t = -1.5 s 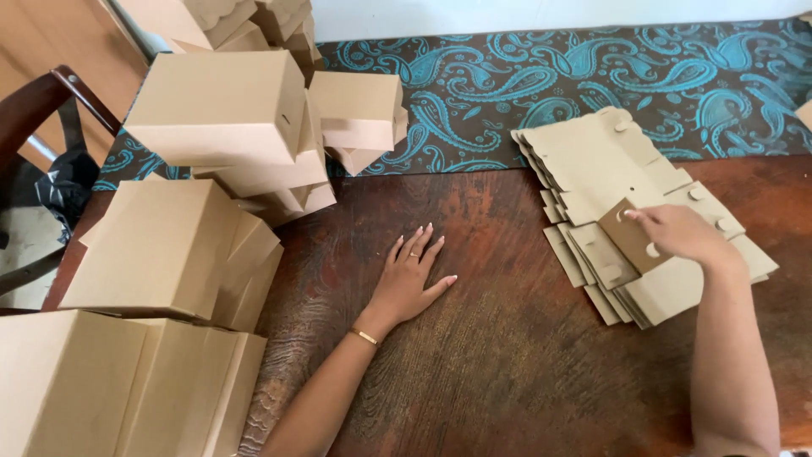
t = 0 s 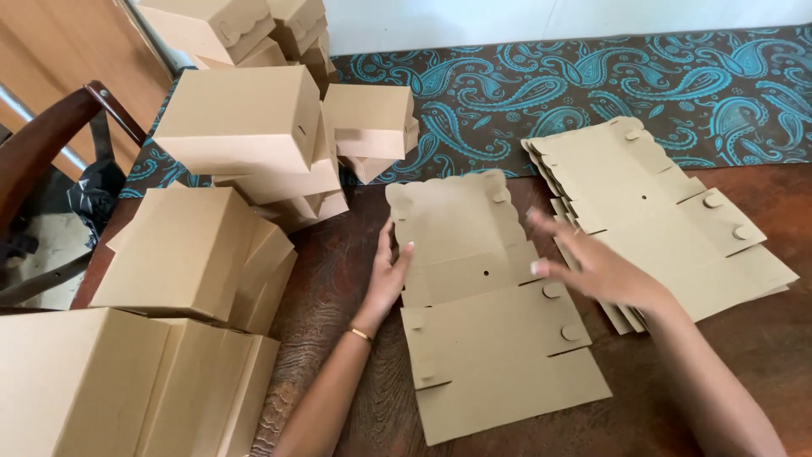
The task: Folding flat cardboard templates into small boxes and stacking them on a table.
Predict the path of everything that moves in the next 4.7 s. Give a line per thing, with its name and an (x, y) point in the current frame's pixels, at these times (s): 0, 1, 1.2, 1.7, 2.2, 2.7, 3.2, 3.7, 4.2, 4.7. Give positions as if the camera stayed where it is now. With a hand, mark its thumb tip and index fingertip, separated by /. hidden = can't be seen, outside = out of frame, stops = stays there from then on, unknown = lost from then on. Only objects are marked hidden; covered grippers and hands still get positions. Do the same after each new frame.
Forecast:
brown cardboard box template: (491, 302) (500, 332) (498, 330) (491, 333) (488, 337) (485, 327) (475, 311) (468, 294) (473, 282) (470, 281)
left hand: (412, 243)/(392, 213) (416, 247)/(423, 217) (411, 262)/(421, 223) (402, 279)/(424, 229) (439, 267)/(429, 233) (432, 263)/(408, 226) (423, 257)/(385, 211) (403, 244)/(385, 213) (425, 279)/(399, 209) (419, 274)/(440, 240)
right hand: (524, 266)/(530, 208) (502, 237)/(509, 214) (507, 235)/(517, 214) (504, 241)/(512, 205) (488, 258)/(483, 228) (507, 237)/(523, 210) (527, 229)/(536, 204) (499, 258)/(513, 205) (513, 242)/(545, 199) (499, 260)/(496, 224)

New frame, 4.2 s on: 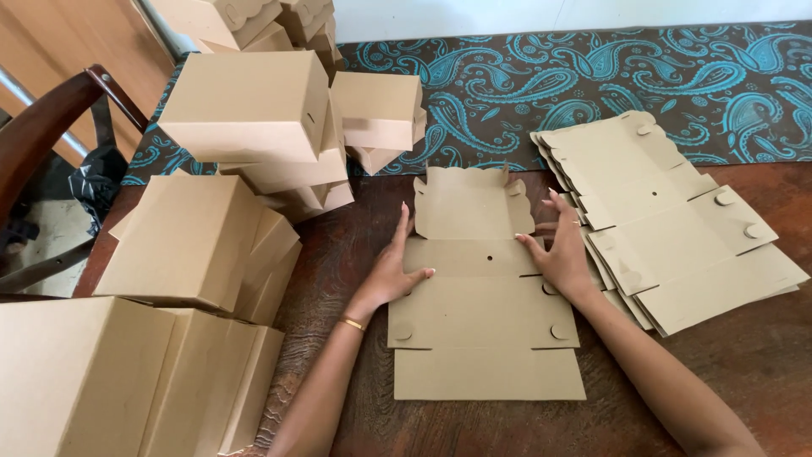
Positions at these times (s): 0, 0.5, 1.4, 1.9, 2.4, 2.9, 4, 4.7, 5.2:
brown cardboard box template: (480, 278) (476, 277) (472, 265) (467, 264) (465, 252) (470, 248) (470, 228) (479, 211) (474, 207)
left hand: (431, 274)/(405, 203) (425, 269)/(446, 235) (450, 270)/(438, 233) (443, 259)/(380, 207) (431, 261)/(399, 209) (442, 263)/(439, 235) (404, 232)/(400, 209) (467, 287)/(461, 244) (460, 282)/(455, 239)
right hand: (520, 238)/(553, 194) (506, 256)/(502, 220) (548, 225)/(533, 214) (490, 271)/(488, 237) (495, 261)/(495, 225) (528, 227)/(536, 229) (497, 259)/(506, 229) (517, 236)/(539, 214) (556, 226)/(548, 212)

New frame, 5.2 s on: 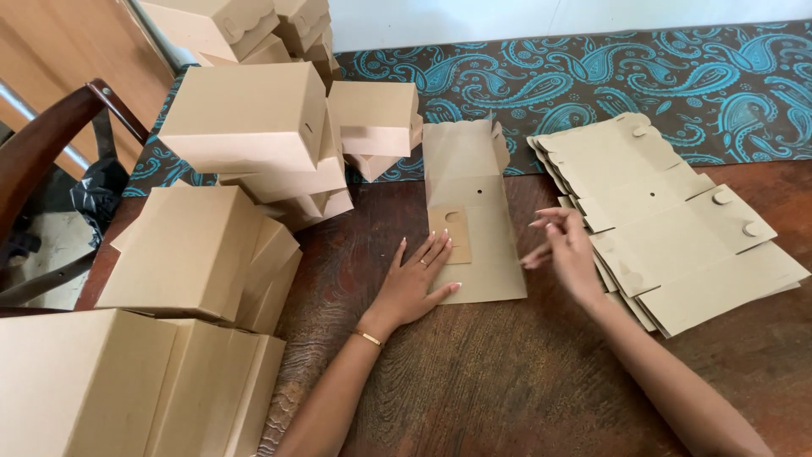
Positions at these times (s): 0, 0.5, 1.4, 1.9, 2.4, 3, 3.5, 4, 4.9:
left hand: (459, 286)/(453, 244) (451, 284)/(420, 227) (474, 302)/(469, 254) (454, 274)/(451, 251) (458, 284)/(451, 248) (452, 280)/(451, 263) (448, 274)/(440, 230) (459, 282)/(446, 243) (444, 272)/(444, 257)
right hand: (553, 229)/(545, 215) (485, 275)/(480, 244) (489, 301)/(478, 254) (500, 265)/(499, 262) (504, 256)/(514, 274) (495, 287)/(494, 277) (502, 257)/(505, 234) (489, 279)/(489, 242) (496, 274)/(515, 208)

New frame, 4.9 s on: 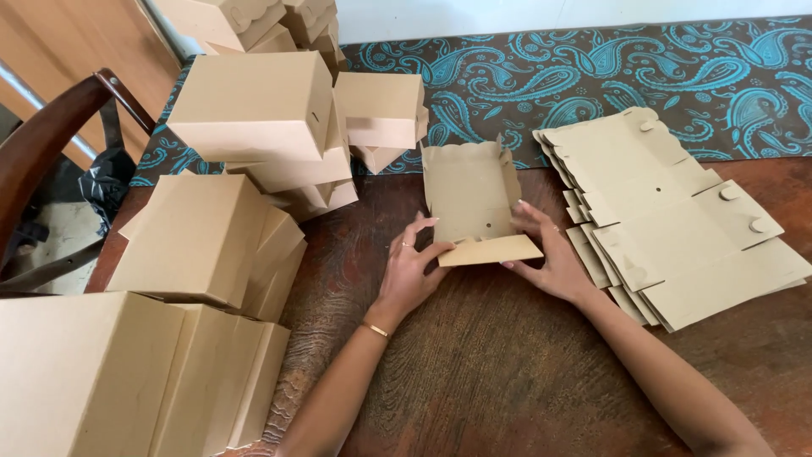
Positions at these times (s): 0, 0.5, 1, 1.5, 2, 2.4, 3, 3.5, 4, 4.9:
brown cardboard box template: (477, 216) (478, 220) (478, 222) (484, 227) (489, 232) (481, 230) (482, 242) (489, 244) (487, 236) (479, 235)
left hand: (449, 265)/(450, 250) (452, 254)/(441, 248) (448, 249)/(438, 229) (470, 281)/(446, 228) (467, 279)/(448, 226) (468, 278)/(424, 208) (475, 284)/(431, 223) (477, 302)/(446, 233) (455, 260)/(434, 251) (451, 256)/(427, 261)
right hand: (502, 267)/(521, 202) (519, 242)/(515, 241) (517, 237)/(521, 232) (525, 229)/(521, 244) (525, 227)/(546, 196) (522, 224)/(512, 217) (508, 288)/(505, 233) (522, 248)/(513, 242) (520, 252)/(509, 240) (500, 250)/(523, 262)

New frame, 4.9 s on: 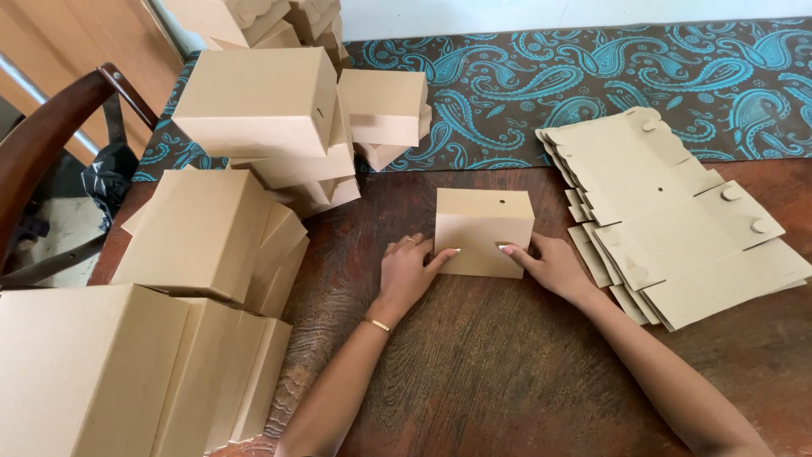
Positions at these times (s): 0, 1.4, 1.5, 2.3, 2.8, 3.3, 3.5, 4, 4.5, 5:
brown cardboard box template: (482, 234) (480, 242) (480, 243) (480, 242) (480, 242) (480, 242) (480, 242) (481, 243) (487, 226) (479, 250)
left hand: (454, 254)/(430, 259) (456, 261)/(431, 252) (456, 260)/(432, 253) (455, 261)/(431, 253) (455, 261)/(431, 253) (454, 260)/(431, 253) (455, 260)/(432, 254) (457, 258)/(436, 244) (458, 255)/(457, 234) (425, 233)/(421, 216)
right hand: (503, 249)/(525, 260) (506, 253)/(536, 265) (507, 252)/(536, 264) (506, 252)/(535, 264) (506, 253)/(534, 265) (506, 253)/(535, 266) (506, 253)/(535, 266) (508, 251)/(534, 264) (582, 210)/(532, 209) (561, 206)/(540, 201)

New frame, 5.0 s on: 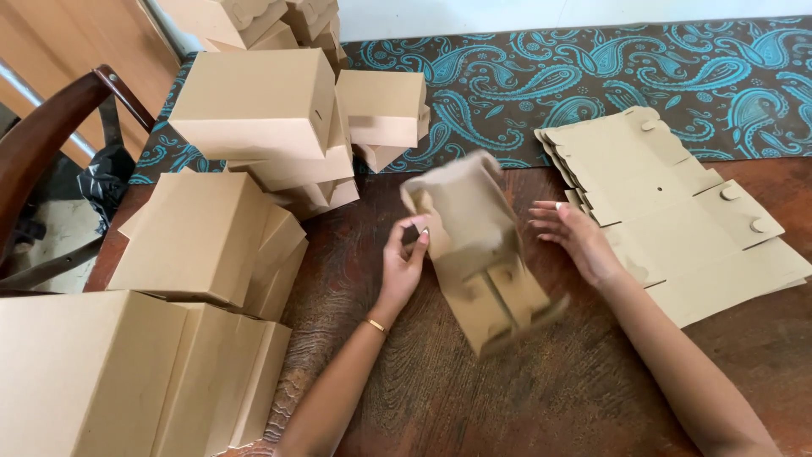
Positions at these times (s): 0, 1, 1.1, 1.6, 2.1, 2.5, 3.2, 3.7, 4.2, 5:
brown cardboard box template: (477, 251) (483, 306) (484, 306) (491, 285) (490, 240) (519, 276) (505, 253) (502, 252) (484, 249) (544, 227)
left hand: (423, 235)/(419, 218) (433, 241)/(423, 205) (437, 243)/(423, 206) (494, 218)/(490, 177) (501, 206)/(482, 168) (473, 200)/(474, 203) (529, 229)/(534, 214) (524, 221)/(521, 201) (545, 234)/(522, 204) (458, 206)/(543, 176)
right hand: (559, 207)/(538, 202) (527, 236)/(524, 211) (529, 233)/(525, 208) (503, 222)/(534, 167) (527, 214)/(518, 201) (581, 231)/(559, 239) (578, 231)/(585, 240) (563, 230)/(566, 228) (568, 223)/(573, 216) (636, 176)/(705, 143)

